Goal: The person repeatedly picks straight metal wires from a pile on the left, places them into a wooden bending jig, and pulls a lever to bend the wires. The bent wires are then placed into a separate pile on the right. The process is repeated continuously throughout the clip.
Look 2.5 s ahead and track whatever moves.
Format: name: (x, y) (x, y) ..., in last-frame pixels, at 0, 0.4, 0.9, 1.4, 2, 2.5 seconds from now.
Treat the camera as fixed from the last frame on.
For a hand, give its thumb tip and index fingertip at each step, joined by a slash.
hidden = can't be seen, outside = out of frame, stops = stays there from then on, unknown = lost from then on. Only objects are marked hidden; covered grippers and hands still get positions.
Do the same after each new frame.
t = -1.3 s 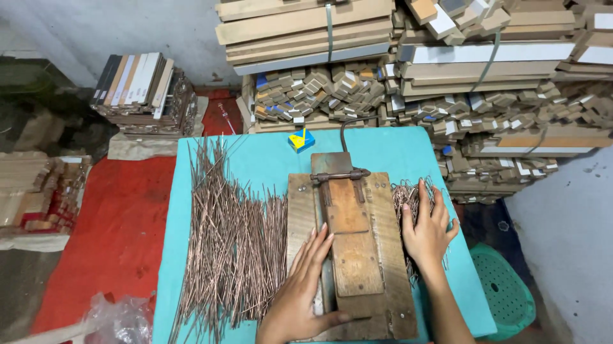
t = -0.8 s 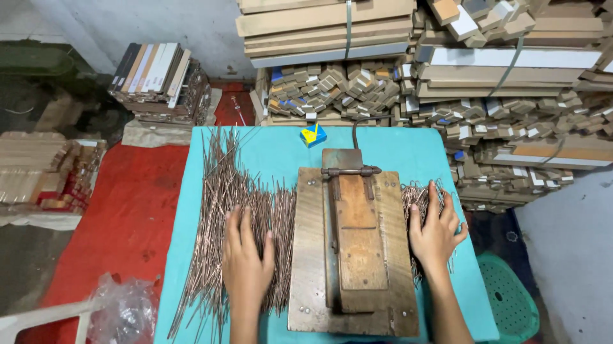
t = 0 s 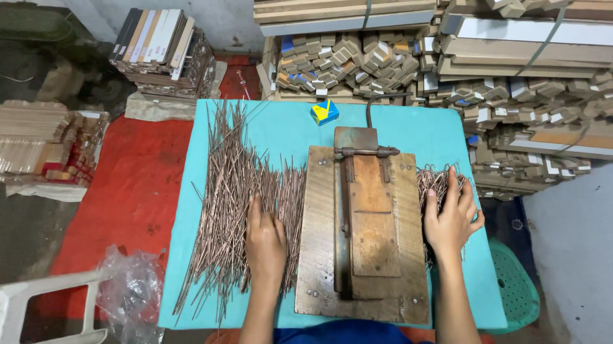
straight copper-colored wire: hidden hidden (270, 180) (266, 149) (418, 118) (400, 130)
left hand: (274, 220)/(273, 216) (275, 220)/(275, 215) (264, 209)/(262, 207) (271, 194)/(268, 187) (392, 146)/(389, 129) (378, 169)/(377, 153)
right hand: (430, 193)/(452, 170) (432, 192)/(451, 170) (431, 193)/(451, 171) (446, 178)/(443, 161) (418, 124)/(412, 114) (390, 144)/(382, 141)

